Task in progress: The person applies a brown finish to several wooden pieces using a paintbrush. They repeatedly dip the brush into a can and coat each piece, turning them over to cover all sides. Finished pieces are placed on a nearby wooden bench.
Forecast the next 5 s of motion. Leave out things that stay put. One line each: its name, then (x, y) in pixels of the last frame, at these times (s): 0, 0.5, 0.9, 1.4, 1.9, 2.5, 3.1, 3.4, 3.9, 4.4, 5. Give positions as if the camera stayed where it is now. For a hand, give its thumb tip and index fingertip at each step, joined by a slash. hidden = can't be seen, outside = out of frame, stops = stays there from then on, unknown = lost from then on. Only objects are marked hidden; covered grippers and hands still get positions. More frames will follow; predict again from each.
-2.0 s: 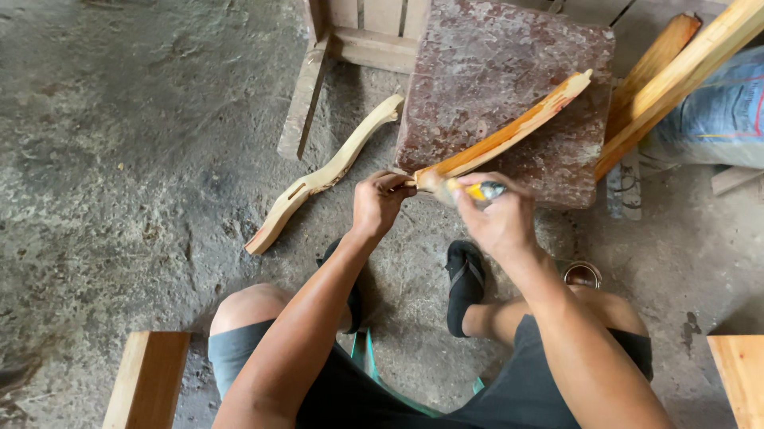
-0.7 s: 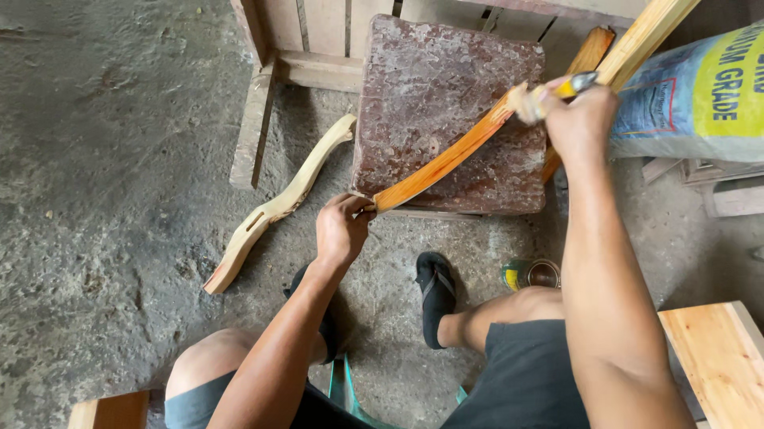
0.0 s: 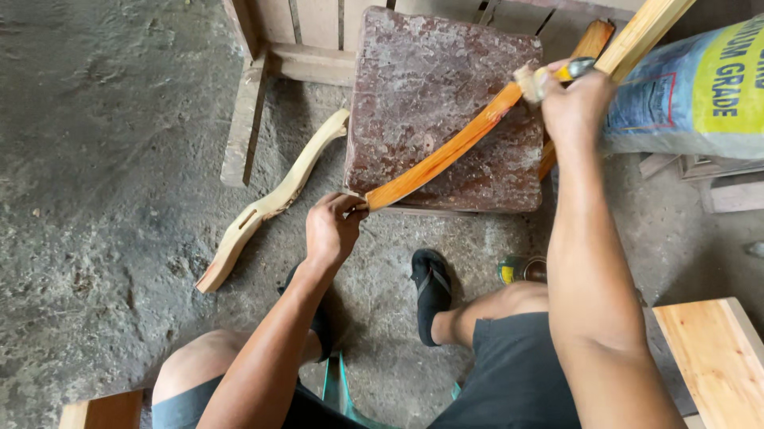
yellow-handled paintbrush: (553, 76) (531, 104) (433, 156) (387, 186) (372, 199) (445, 139) (454, 138) (471, 134) (515, 125) (537, 112) (470, 143)
short arched wooden piece: (451, 151) (448, 153) (429, 138) (431, 136) (432, 140) (428, 141) (421, 146) (419, 160) stops
left hand: (363, 213)/(363, 205) (364, 210)/(360, 201) (357, 203)/(364, 207) (353, 201)/(362, 209) (354, 201)/(363, 209) (353, 201)/(361, 209) (360, 216)/(346, 202) (340, 217)/(333, 206) (342, 217)/(329, 199) (343, 220)/(331, 199) (351, 222)/(339, 213)
right hand: (534, 83)/(537, 83) (508, 114)/(507, 116) (430, 162)/(429, 153) (376, 193)/(381, 193) (365, 206)/(370, 200) (423, 157)/(422, 154) (463, 128)/(466, 123) (482, 126)/(484, 118) (513, 121)/(514, 117) (529, 112)/(531, 108) (456, 149)/(464, 153)

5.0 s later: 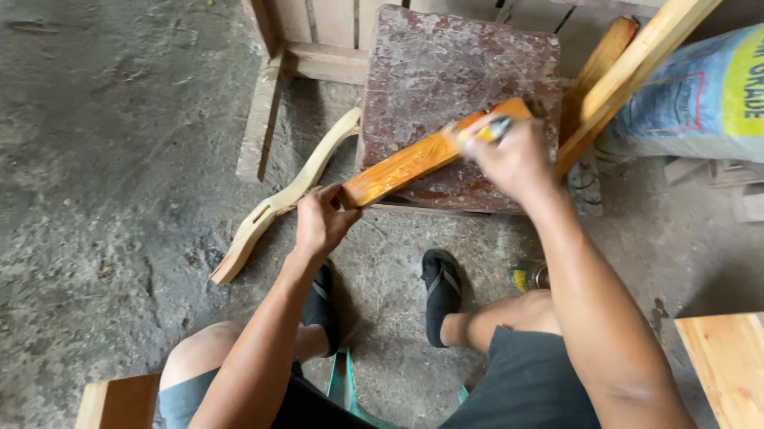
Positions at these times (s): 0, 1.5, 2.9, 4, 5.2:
yellow-handled paintbrush: (480, 135) (643, 101) (552, 149) (486, 165) (578, 276)
short arched wooden piece: (432, 153) (453, 135) outside outside outside
S-curved carved wooden leg with slot: (285, 199) (285, 199) (285, 199) (287, 179) (375, 124)
left hand: (358, 213)/(347, 204) (369, 196)/(355, 182) (447, 3)/outside (211, 266)/(196, 252) (240, 205)/(233, 179)
right hand: (466, 141)/(474, 145) (630, 93)/(634, 88) (546, 150)/(556, 139) (485, 166)/(491, 164) (577, 270)/(581, 270)

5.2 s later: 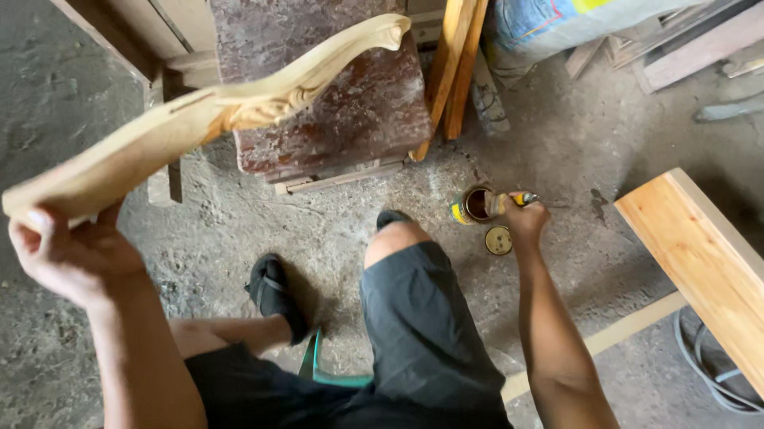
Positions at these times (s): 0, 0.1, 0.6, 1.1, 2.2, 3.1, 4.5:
yellow-handled paintbrush: (510, 200) (508, 197) (526, 220) (532, 225) (249, 127) (393, 36) (197, 111)
S-curved carved wooden leg with slot: (229, 107) (234, 115) (238, 123) (254, 119) (287, 108) (280, 123) (293, 105)
left hand: (25, 219)/(31, 197) (37, 221)/(39, 187) (72, 198)/(91, 174) (100, 200)/(98, 179) (70, 198)/(42, 187) (63, 208)/(42, 200) outside/(39, 197)
right hand: (507, 195)/(512, 193) (503, 194)/(508, 194) (525, 219)/(532, 219) (534, 221)/(539, 223) (236, 128)/(238, 113) (375, 32)/(379, 26) (184, 118)/(183, 100)

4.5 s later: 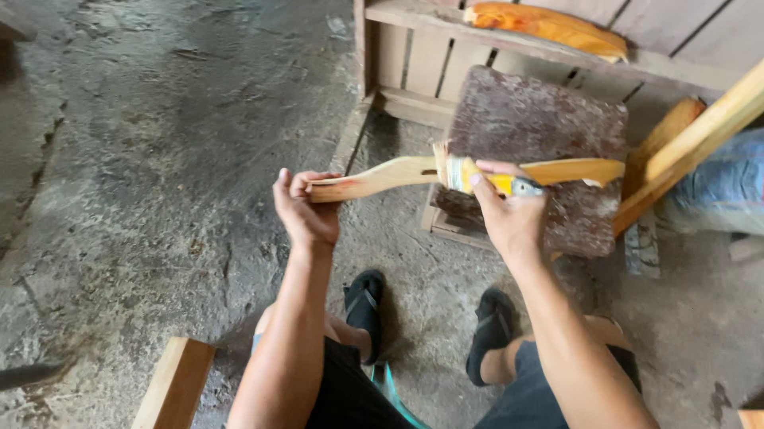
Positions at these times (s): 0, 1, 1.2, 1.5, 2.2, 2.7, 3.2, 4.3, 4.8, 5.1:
yellow-handled paintbrush: (487, 180) (373, 195) (473, 177) (468, 195) (500, 212) (603, 210) (523, 207) (610, 190) (682, 193) (695, 185)
S-curved carved wooden leg with slot: (460, 173) (461, 177) (446, 169) (471, 175) (471, 184) (474, 188) (469, 190) (465, 191) stops
left hand: (285, 176)/(317, 180) (264, 177)/(323, 168) (301, 166)/(321, 173) (321, 169)/(324, 173) (331, 183)/(336, 186) (335, 201)/(328, 180) (332, 202)/(326, 186) (328, 197)/(321, 182) stops
right hand: (475, 180)/(480, 168) (374, 199)/(379, 189) (461, 170)/(466, 165) (461, 197)/(465, 187) (496, 207)/(502, 198) (598, 203)/(603, 196) (523, 216)/(524, 202) (610, 199)/(615, 192) (668, 194)/(675, 191) (677, 190)/(683, 192)

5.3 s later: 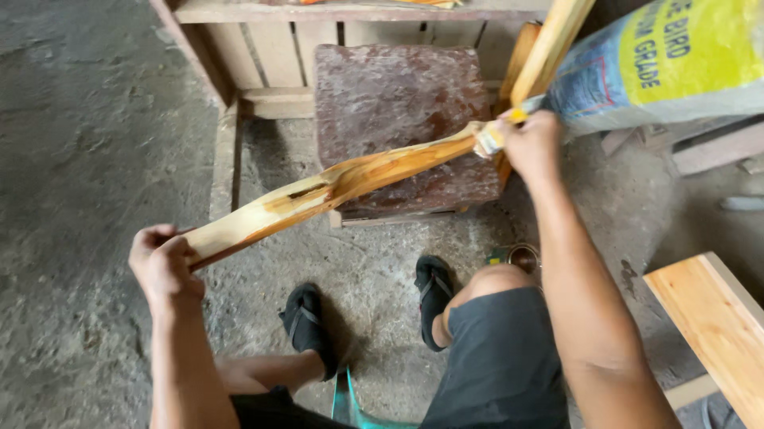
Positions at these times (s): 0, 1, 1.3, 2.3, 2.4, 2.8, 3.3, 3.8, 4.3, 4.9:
yellow-handled paintbrush: (506, 122) (229, 201) (194, 204) (240, 195) (270, 158) (252, 160) (278, 186) (384, 194) (404, 195) (358, 201)
S-curved carved wooden leg with slot: (338, 184) (329, 183) (323, 184) (351, 167) (315, 176) (335, 178) (340, 181) (351, 176) (356, 175) (354, 163)
left hand: (184, 240)/(171, 225) (93, 238)/(161, 216) (93, 242)/(165, 212) (159, 210)/(198, 207) (204, 217)/(213, 209) (222, 228)/(201, 201) (221, 237)/(187, 210) (223, 243)/(200, 221) (220, 243)/(219, 238) (211, 239)/(206, 228)
right hand: (502, 116)/(508, 117) (213, 204)/(219, 203) (173, 209)/(187, 208) (245, 198)/(251, 197) (250, 169)/(265, 175) (245, 167)/(256, 165) (277, 191)/(282, 189) (381, 198)/(378, 187) (405, 194)/(410, 194) (353, 208)/(353, 199)

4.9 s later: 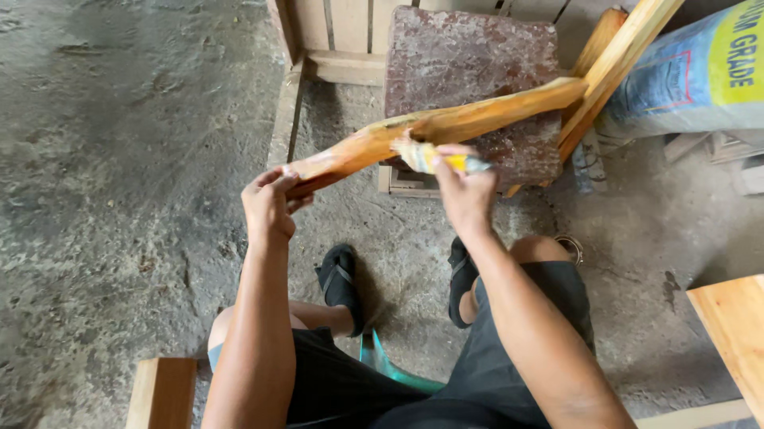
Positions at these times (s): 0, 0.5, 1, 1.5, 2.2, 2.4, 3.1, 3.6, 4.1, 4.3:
yellow-handled paintbrush: (441, 158) (644, 164) (604, 257) (578, 265) (645, 267) (648, 184) (389, 162) (455, 133) (429, 162) (520, 123)
S-curved carved wooden leg with slot: (434, 126) (426, 148) (443, 161) (451, 164) (463, 153) (468, 142) (447, 133) (452, 146) (462, 144) (438, 146)
left hand: (292, 175)/(287, 166) (291, 177)/(281, 150) (324, 193)/(316, 173) (347, 217)/(340, 200) (347, 207)/(332, 187) (352, 194)/(338, 175) (347, 186)/(334, 161) (344, 188)/(333, 168) (345, 178)/(353, 187) (311, 171)/(317, 173)
right hand: (434, 164)/(436, 155) (637, 154)/(643, 148) (601, 252)/(606, 254) (571, 259)/(577, 262) (654, 265)/(658, 268) (651, 189)/(657, 179) (383, 166)/(386, 155) (430, 132)/(434, 138) (425, 156)/(426, 156) (510, 120)/(513, 115)

